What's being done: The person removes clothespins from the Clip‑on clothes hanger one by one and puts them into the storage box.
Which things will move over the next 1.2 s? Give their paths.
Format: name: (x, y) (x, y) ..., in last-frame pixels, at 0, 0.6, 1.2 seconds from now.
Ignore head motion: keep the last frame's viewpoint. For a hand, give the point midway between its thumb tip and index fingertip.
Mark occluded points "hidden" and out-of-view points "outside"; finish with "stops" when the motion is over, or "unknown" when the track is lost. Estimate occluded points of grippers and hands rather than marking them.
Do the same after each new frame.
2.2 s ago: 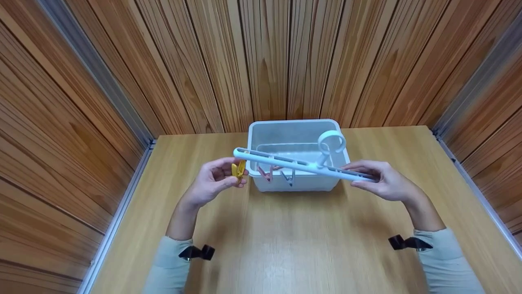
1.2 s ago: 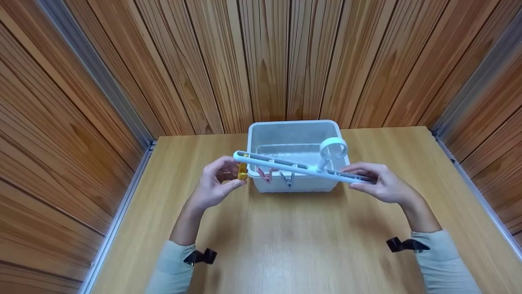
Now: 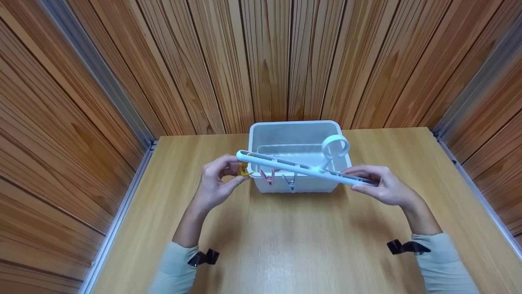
light blue clothes hanger: (308, 170) (310, 170) (327, 161)
pink clothespin: (268, 177) (271, 177) (283, 163)
gray clothespin: (290, 182) (294, 182) (305, 170)
right hand: (352, 182) (355, 181) (366, 178)

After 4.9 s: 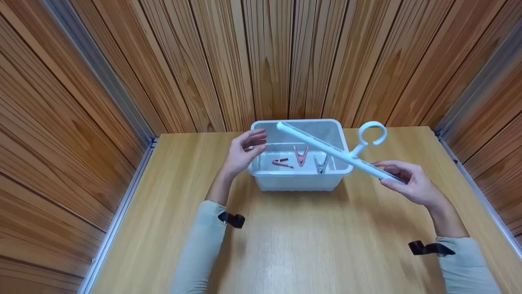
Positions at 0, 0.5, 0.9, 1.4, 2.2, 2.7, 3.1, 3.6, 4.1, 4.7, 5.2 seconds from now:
light blue clothes hanger: (343, 156) (336, 155) (329, 155) (321, 156) (313, 157) (310, 158) stops
pink clothespin: (301, 157) (293, 159) (286, 159) (278, 160) (271, 161) (268, 162) stops
gray clothespin: (321, 165) (313, 166) (307, 165) (299, 166) (293, 168) stops
left hand: (269, 139) (265, 140) (260, 144) (260, 149) (265, 153) (267, 156) (270, 159) (272, 162) (272, 163) (272, 161) (276, 167)
right hand: (382, 175) (376, 172) (370, 170) (363, 170) (356, 172) (353, 172) (351, 173) stops

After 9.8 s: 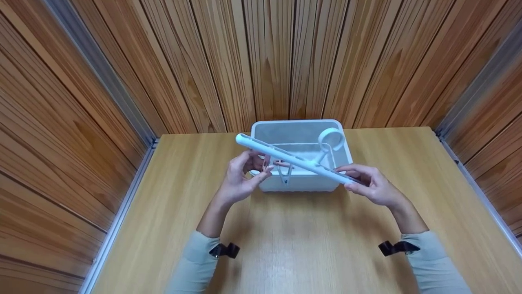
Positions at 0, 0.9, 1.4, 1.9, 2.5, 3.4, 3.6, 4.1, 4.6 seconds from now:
light blue clothes hanger: (304, 164) (307, 164) (316, 154) (323, 154) (331, 156) (343, 154) stops
pink clothespin: (267, 166) (267, 167) (271, 170) (271, 166) (269, 160) (267, 149) (268, 148) (270, 144) (269, 139)
gray clothespin: (285, 174) (288, 176) (295, 165) (302, 164) (310, 164) (319, 163) stops
left hand: (273, 165) (275, 166) (278, 170) (278, 167) (277, 161) (274, 151) (274, 149) (276, 145) (275, 140)
right hand: (346, 179) (348, 179) (357, 174) (362, 175) (369, 177) (377, 178) stops

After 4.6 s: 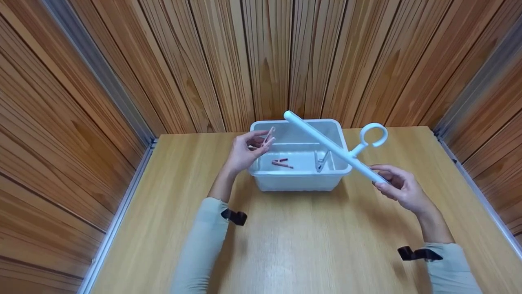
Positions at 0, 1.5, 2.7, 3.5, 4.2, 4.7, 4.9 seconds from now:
light blue clothes hanger: (343, 154) (329, 148) (312, 147) (301, 153) (297, 155) stops
pink clothespin: (268, 139) (289, 167) stops
gray clothespin: (321, 162) (308, 158) (291, 159) (280, 163) (277, 165) stops
left hand: (273, 140) (268, 142) (272, 152) (281, 159) (284, 163) stops
right hand: (377, 178) (368, 170) (352, 167) (342, 169) (337, 171) stops

